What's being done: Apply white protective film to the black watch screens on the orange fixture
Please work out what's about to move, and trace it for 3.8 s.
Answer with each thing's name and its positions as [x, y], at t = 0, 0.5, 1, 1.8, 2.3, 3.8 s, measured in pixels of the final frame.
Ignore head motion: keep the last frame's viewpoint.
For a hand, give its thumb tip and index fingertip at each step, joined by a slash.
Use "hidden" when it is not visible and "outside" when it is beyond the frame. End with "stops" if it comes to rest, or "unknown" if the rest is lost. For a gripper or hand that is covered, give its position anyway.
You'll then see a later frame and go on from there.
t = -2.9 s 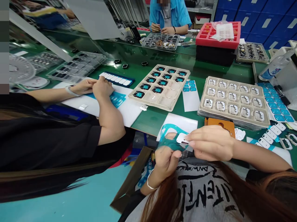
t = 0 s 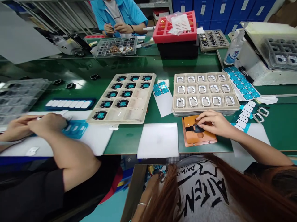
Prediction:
black watch case: [123, 104] [121, 103] [143, 111] [192, 130] [197, 129] [199, 127]
right hand: [200, 124]/[197, 127] [218, 125]/[212, 128] [219, 131]/[215, 133] [193, 137]/[192, 133] [202, 134]/[200, 125] [200, 132]/[195, 128]

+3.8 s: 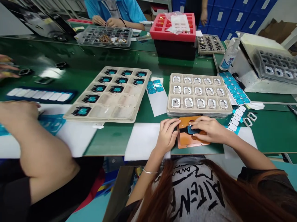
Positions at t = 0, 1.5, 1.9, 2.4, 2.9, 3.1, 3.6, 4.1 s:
black watch case: [193, 129] hidden hidden hidden hidden [208, 93] [205, 86] [205, 88]
left hand: [176, 130]/[181, 121] [148, 140]/[160, 136] [149, 137]/[159, 136] [150, 136]/[162, 134] [204, 122]/[208, 104] [209, 118]/[214, 67] [210, 114]/[213, 67] [210, 111]/[221, 79]
right hand: [194, 134]/[189, 131] [178, 153]/[161, 134] [180, 155]/[160, 137] [191, 133]/[182, 129] [196, 118]/[194, 106] [219, 88]/[208, 80] [208, 94]/[212, 82] [206, 98]/[205, 92]

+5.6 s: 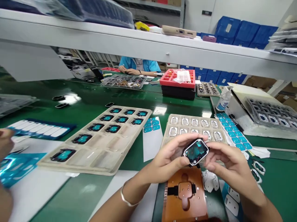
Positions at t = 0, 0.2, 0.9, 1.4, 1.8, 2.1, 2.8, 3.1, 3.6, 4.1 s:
black watch case: [196, 152] [217, 145] [205, 132] [157, 124] [159, 118] stops
white sheet with blue stickers: [153, 138] [153, 138] [153, 138] [153, 138] [153, 138] [152, 137] [154, 144] [153, 146] stops
left hand: [190, 162]/[202, 138] [195, 158]/[204, 141] [192, 139]/[185, 130] [158, 130]/[159, 123] [162, 131]/[161, 123] [163, 135]/[157, 127] [160, 144]/[161, 138] [122, 144]/[118, 139] [95, 162]/[70, 160] [110, 170]/[91, 165]
right hand: [205, 162]/[201, 149] [211, 159]/[205, 153] [207, 159]/[205, 140] [203, 161]/[199, 155] [202, 161]/[199, 158] [203, 163]/[199, 160] [219, 157]/[217, 161] [224, 162]/[222, 162] [218, 163]/[216, 164] [234, 155]/[231, 164]

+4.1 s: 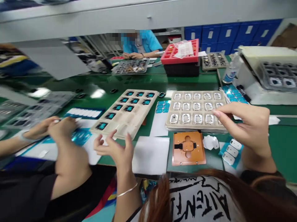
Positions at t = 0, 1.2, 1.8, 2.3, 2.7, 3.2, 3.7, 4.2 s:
blue strip of white films: [232, 152] [235, 146] [228, 111] [182, 100] [180, 96] [182, 98] [180, 106] [179, 105]
white film piece with black underside: hidden hidden hidden hidden [187, 106] [193, 100] [184, 143] [188, 147]
left hand: [130, 133]/[118, 130] [166, 146]/[169, 142] [183, 132]/[190, 118] [186, 102]/[185, 106] [188, 101]/[186, 105] [183, 105]/[177, 111] [169, 114]/[168, 115] [169, 111]/[165, 114]
right hand: [216, 111]/[214, 119] [230, 169]/[228, 155] [232, 124]/[232, 109] [184, 113]/[184, 103] [187, 110]/[186, 103] [200, 102]/[196, 98] [185, 136]/[181, 140] [191, 143]/[190, 145]

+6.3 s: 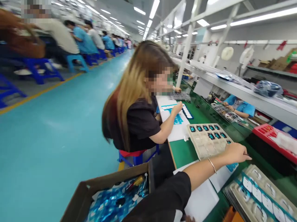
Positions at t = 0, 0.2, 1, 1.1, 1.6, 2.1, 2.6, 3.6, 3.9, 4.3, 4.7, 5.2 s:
black watch case: hidden [286, 181] outside outside outside outside outside hidden hidden outside outside outside
left hand: [246, 158]/[244, 156] [295, 190]/[277, 186] outside outside outside/[295, 208] outside/[296, 215] outside outside/[289, 213] [296, 206]/[283, 206] [289, 197]/[276, 194] outside outside

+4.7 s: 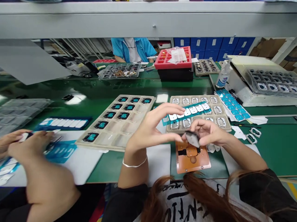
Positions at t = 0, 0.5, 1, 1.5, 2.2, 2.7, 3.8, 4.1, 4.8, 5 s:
black watch case: [193, 139] [196, 133] [195, 133] [197, 137] [175, 112] [163, 99] [156, 93] stops
blue strip of white films: [190, 112] [190, 112] [190, 112] [190, 112] [190, 112] [190, 112] [190, 112] [186, 111] [200, 107] [197, 108]
white film piece with black underside: [194, 140] [196, 134] [197, 134] [198, 140] hidden hidden hidden hidden hidden hidden
left hand: [186, 139]/[185, 117] [201, 151]/[201, 120] [198, 144]/[201, 125] [198, 141]/[203, 132] [179, 122]/[173, 111] [166, 98]/[166, 100] [166, 102]/[167, 105] [175, 114]/[169, 113] [196, 114]/[191, 118] [197, 117]/[189, 120]
right hand: [189, 144]/[181, 134] [193, 133]/[177, 122] [201, 134]/[196, 133] [196, 133]/[199, 133] [218, 143]/[209, 145] [209, 140]/[207, 143] [210, 140]/[209, 143] [202, 123]/[203, 125] [193, 127]/[193, 116] [194, 124]/[192, 117]

